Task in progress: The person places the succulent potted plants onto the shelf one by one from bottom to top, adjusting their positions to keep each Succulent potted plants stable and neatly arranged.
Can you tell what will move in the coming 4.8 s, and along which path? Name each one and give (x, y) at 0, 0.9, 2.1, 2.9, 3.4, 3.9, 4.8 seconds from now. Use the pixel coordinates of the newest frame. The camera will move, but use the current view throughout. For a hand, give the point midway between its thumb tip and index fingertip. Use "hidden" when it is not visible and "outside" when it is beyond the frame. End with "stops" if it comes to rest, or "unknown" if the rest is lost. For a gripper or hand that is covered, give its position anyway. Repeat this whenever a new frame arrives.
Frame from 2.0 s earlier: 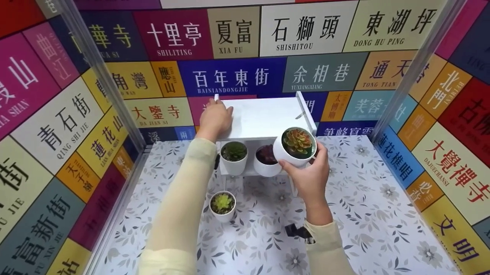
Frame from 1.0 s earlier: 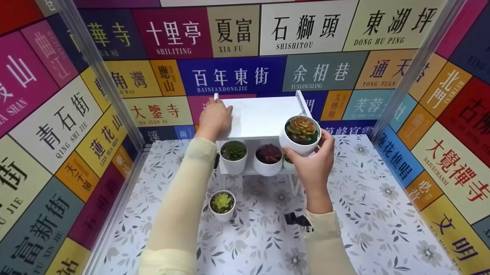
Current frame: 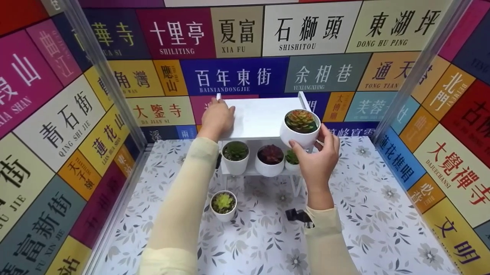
orange-green succulent in wide white pot: (300, 128) (299, 124) (295, 119) stops
right hand: (309, 129) (309, 126) (310, 125) (302, 140) (285, 152) (266, 164) (247, 178)

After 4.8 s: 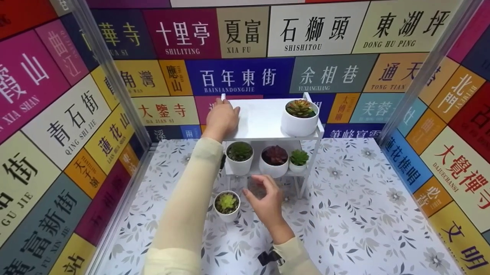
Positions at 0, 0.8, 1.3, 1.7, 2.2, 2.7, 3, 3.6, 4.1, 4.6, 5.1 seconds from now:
right hand: (251, 179) (241, 187) (235, 193) (234, 195) (234, 196) (234, 198) stops

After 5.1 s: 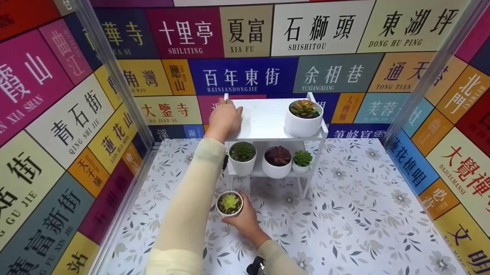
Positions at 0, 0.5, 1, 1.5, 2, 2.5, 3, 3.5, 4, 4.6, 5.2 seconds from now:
lime-green succulent in tapered white pot: (230, 205) (229, 204) (230, 205) (231, 206) (232, 207) (233, 207) (234, 208) (236, 209) (237, 208) (238, 204) (242, 200)
right hand: (235, 201) (234, 202) (233, 203) (234, 203) (235, 204) (236, 205) (237, 206) (240, 206) (241, 206) (242, 201) (246, 198)

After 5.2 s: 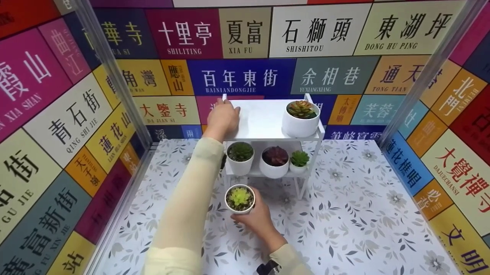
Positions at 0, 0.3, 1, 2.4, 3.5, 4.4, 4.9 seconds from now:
lime-green succulent in tapered white pot: (240, 199) (240, 200) (242, 199) (249, 193) (253, 182) (262, 168) (267, 160)
right hand: (243, 197) (243, 197) (244, 196) (251, 190) (254, 179) (262, 165) (268, 157)

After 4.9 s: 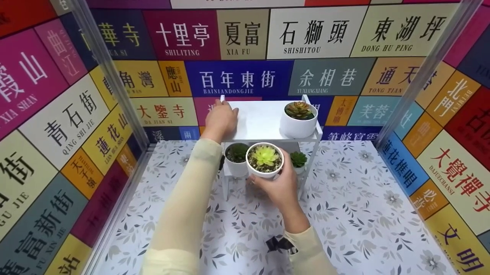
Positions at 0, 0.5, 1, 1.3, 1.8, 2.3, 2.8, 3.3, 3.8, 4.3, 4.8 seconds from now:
lime-green succulent in tapered white pot: (265, 161) (268, 156) (270, 149) (272, 144) (271, 134) (269, 130) (266, 125) (264, 122) stops
right hand: (266, 158) (269, 152) (272, 146) (273, 140) (274, 131) (272, 126) (270, 121) (271, 120) (271, 121) stops

